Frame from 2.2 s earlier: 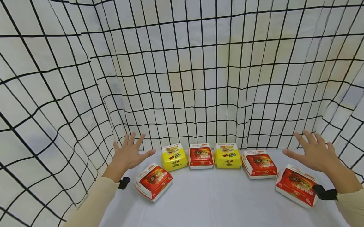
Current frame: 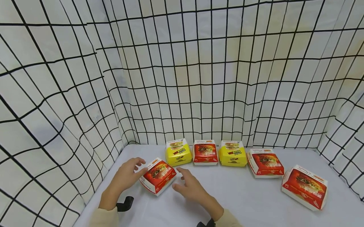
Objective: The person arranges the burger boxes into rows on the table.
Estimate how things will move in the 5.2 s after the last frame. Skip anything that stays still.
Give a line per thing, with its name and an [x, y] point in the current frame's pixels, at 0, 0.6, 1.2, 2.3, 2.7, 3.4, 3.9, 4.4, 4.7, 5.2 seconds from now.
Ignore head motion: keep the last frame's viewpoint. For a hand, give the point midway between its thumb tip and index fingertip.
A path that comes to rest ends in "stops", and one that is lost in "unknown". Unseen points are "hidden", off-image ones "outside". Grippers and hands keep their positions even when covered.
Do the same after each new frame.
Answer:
red and white burger box: [158, 177] [157, 177] [158, 183] [171, 186] stops
left hand: [140, 165] [141, 170] [144, 174] [158, 174] [161, 171] [159, 171] [159, 177] stops
right hand: [168, 176] [163, 178] [165, 179] [176, 176] stops

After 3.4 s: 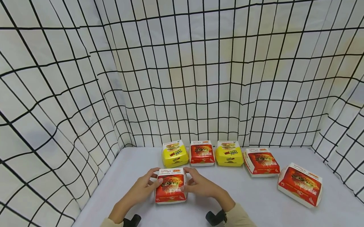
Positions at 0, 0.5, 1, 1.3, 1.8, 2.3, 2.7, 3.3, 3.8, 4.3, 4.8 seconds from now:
left hand: [156, 173] [156, 179] [156, 181] [156, 180] [156, 179] [155, 181] [153, 180] [151, 176] [152, 180] stops
right hand: [175, 177] [175, 177] [175, 178] [175, 178] [174, 178] [175, 180] [177, 183] [178, 185] [176, 179] stops

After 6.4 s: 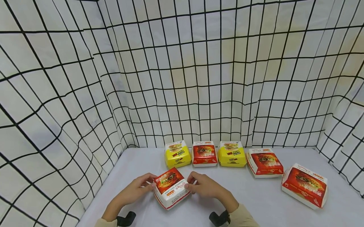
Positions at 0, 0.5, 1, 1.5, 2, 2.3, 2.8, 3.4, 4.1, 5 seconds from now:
left hand: [152, 181] [151, 178] [153, 176] [155, 178] [156, 179] [155, 178] [155, 179] [155, 179] [152, 175] [151, 161]
right hand: [179, 184] [178, 184] [177, 181] [177, 181] [177, 180] [177, 180] [177, 181] [176, 181] [178, 179] [180, 166]

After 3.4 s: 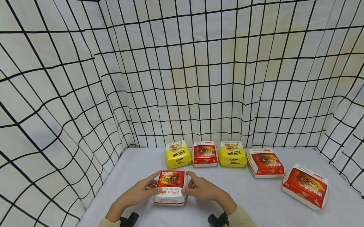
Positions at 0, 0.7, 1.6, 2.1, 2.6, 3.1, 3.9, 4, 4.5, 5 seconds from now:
left hand: [155, 179] [153, 175] [151, 161] [159, 152] [162, 150] [163, 153] [161, 154] stops
right hand: [177, 181] [178, 179] [181, 166] [175, 149] [175, 147] [175, 150] [175, 156] [175, 156] [175, 149] [175, 151]

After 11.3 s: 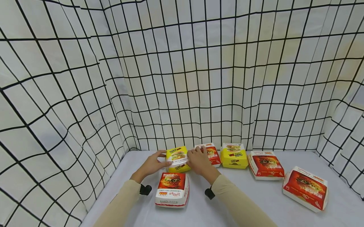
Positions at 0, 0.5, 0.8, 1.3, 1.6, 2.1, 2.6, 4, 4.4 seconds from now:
left hand: [163, 156] [163, 157] [163, 157] [163, 157] [163, 157] [164, 157] [162, 155] [200, 149] [203, 154]
right hand: [180, 159] [180, 161] [179, 160] [179, 161] [179, 161] [179, 161] [180, 160] [210, 151] [207, 150]

